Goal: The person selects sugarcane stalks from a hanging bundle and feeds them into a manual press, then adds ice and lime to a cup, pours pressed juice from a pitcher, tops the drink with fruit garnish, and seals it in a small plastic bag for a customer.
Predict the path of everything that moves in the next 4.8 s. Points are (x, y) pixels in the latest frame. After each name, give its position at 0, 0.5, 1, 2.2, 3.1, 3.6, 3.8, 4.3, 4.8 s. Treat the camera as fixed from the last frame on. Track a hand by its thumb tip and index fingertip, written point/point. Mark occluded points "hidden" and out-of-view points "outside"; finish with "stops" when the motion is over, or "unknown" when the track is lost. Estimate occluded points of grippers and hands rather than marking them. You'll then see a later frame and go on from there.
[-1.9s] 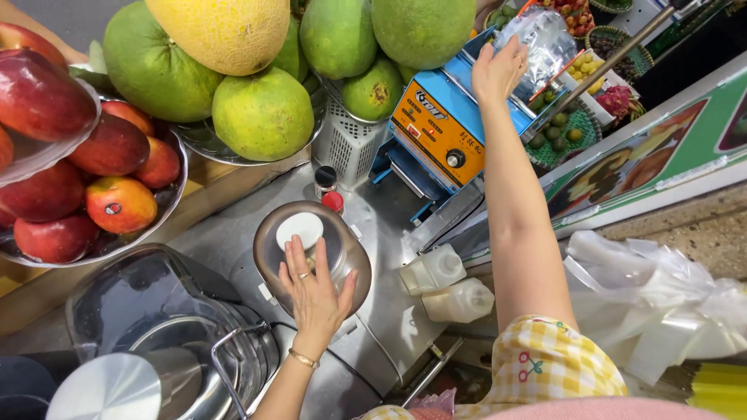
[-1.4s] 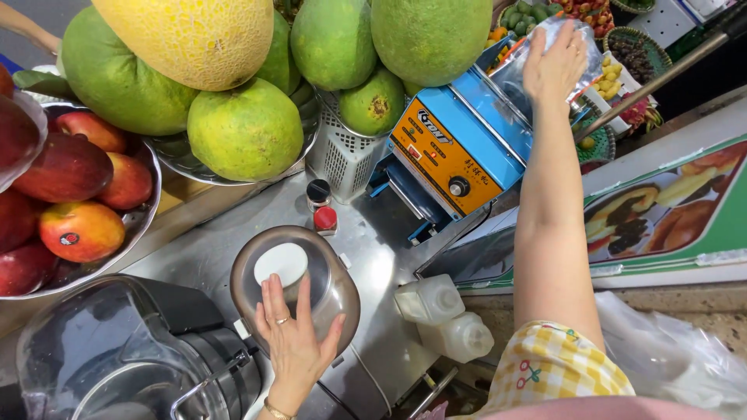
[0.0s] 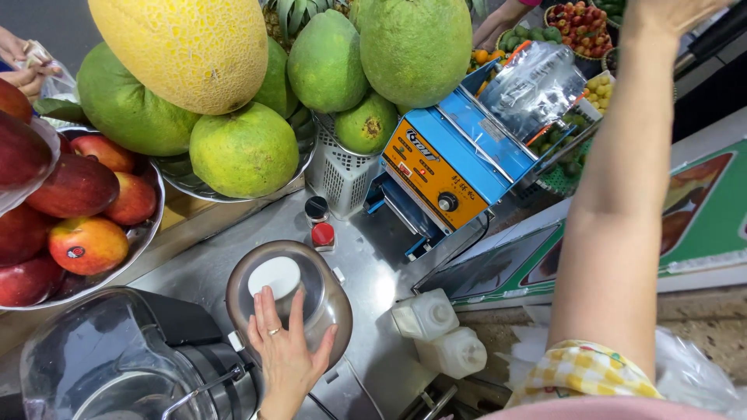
sealed plastic cup of juice: hidden hidden hidden hidden (488, 267) (494, 414) outside outside outside
metal cup sealer lever: hidden hidden (587, 266) outside outside outside hidden hidden hidden
sliding cup sealer tray: (400, 208) (400, 208) (400, 208) (506, 244) (471, 287) (548, 287) stops
left hand: (334, 328)/(298, 292) (348, 315)/(320, 282) outside/(323, 380) (396, 328)/(409, 282) (482, 294)/(486, 230) outside/(509, 314) outside outside outside

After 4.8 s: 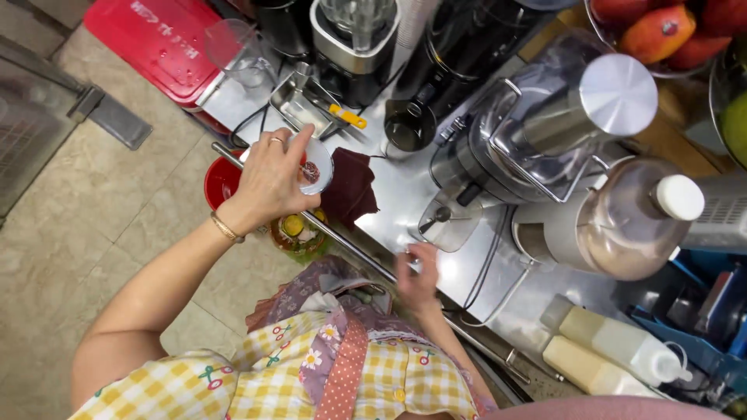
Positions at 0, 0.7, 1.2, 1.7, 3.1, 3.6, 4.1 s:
sealed plastic cup of juice: (307, 170) (311, 164) (330, 164) stops
clear plastic bag: hidden hidden outside (631, 373) (304, 172) (299, 131) (325, 151)
left hand: (314, 194)/(308, 123) (320, 190)/(331, 137) (343, 193)/(348, 144) (407, 258)/(453, 228) (280, 162)/(272, 186) (259, 145)/(268, 139) (281, 159)/(285, 132)
right hand: (409, 252)/(414, 244) (505, 290)/(517, 292) outside (569, 353)/(565, 357) (336, 170)/(337, 167) (343, 167)/(358, 164) (375, 172)/(388, 145)

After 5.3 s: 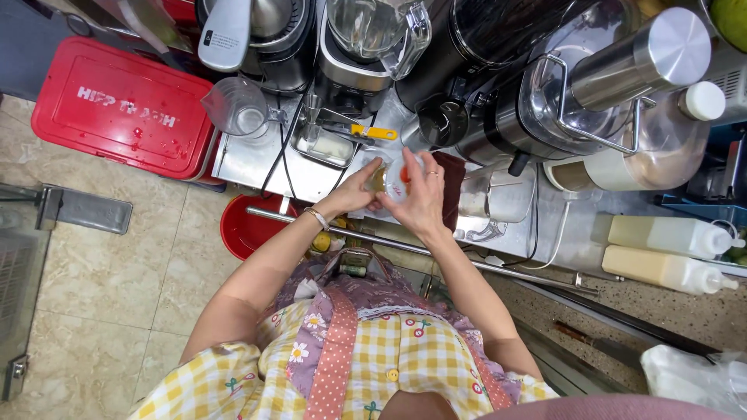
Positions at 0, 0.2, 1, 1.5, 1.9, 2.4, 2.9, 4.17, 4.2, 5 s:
sealed plastic cup of juice: (393, 178) (378, 181) (390, 171) (409, 165) (417, 163) (435, 196) (461, 204) (401, 136) stops
clear plastic bag: (376, 190) (363, 189) (382, 182) (407, 176) (405, 193) (408, 206) (427, 216) (328, 256) (326, 257) (327, 214)
left hand: (380, 203)/(380, 160) (350, 192)/(356, 167) (374, 160)/(376, 161) (402, 171)/(404, 167) (401, 228)/(399, 201) (368, 175)/(378, 199) (371, 149)/(380, 145) (338, 264)/(325, 246) (336, 264)/(325, 248) (264, 279)/(260, 268)
right hand: (382, 197)/(409, 149) (369, 202)/(393, 151) (422, 166)/(424, 156) (437, 162)/(435, 148) (432, 176)/(438, 155) (422, 214)/(453, 182) (436, 247)/(498, 221) (345, 253)/(341, 240) (343, 260)/(337, 244) (330, 224)/(336, 221)

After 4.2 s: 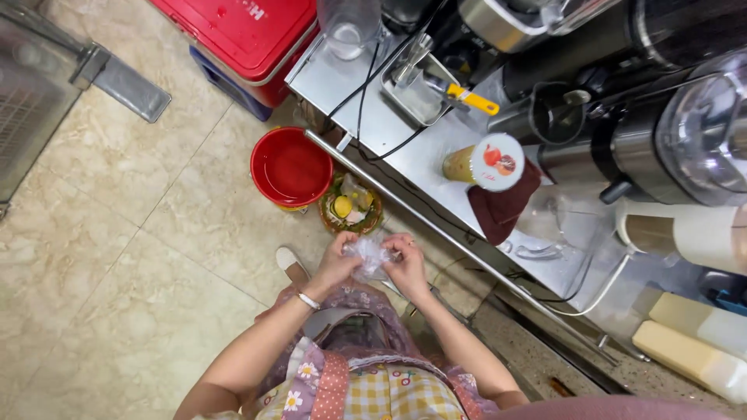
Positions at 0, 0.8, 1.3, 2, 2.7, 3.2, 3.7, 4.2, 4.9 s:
clear plastic bag: (369, 253) (349, 200) (343, 200) hidden hidden hidden hidden hidden hidden
clear plastic bag: hidden hidden hidden outside outside (558, 415) (589, 330) (461, 277) (417, 242)
left hand: (362, 262)/(358, 240) (269, 238)/(268, 225) (288, 233)/(292, 222) (376, 224)/(385, 211) (449, 265)/(464, 252) (492, 342)/(539, 345) (506, 299)/(518, 285) (437, 276)/(441, 255) (359, 237)/(380, 227)
right hand: (379, 263)/(381, 244) (345, 211)/(352, 210) (339, 240)/(342, 234) (671, 398)/(681, 418) outside (541, 384)/(532, 377) (507, 318)/(524, 317) (468, 257)/(466, 245) (435, 235)/(439, 223)

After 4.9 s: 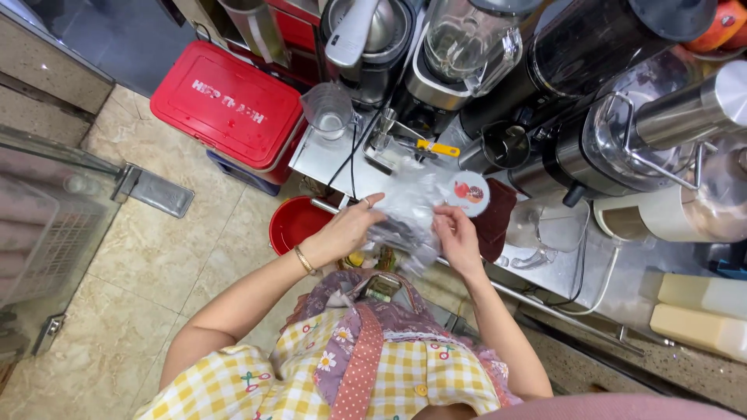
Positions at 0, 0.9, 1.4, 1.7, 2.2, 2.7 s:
sealed plastic cup of juice: (466, 194) (454, 217) (445, 213) (432, 218) (424, 214) (432, 186)
clear plastic bag: (411, 216) (406, 230) (428, 216) (422, 224) (413, 220) (423, 188)
left hand: (364, 234)/(382, 220) (402, 230)/(413, 198) (419, 225)/(438, 189) (406, 225)/(421, 189) (394, 219)/(413, 187) outside
right hand: (441, 219)/(442, 207) (466, 219)/(501, 177) (424, 228)/(450, 196) (457, 212)/(455, 209) (450, 202)/(448, 208) outside

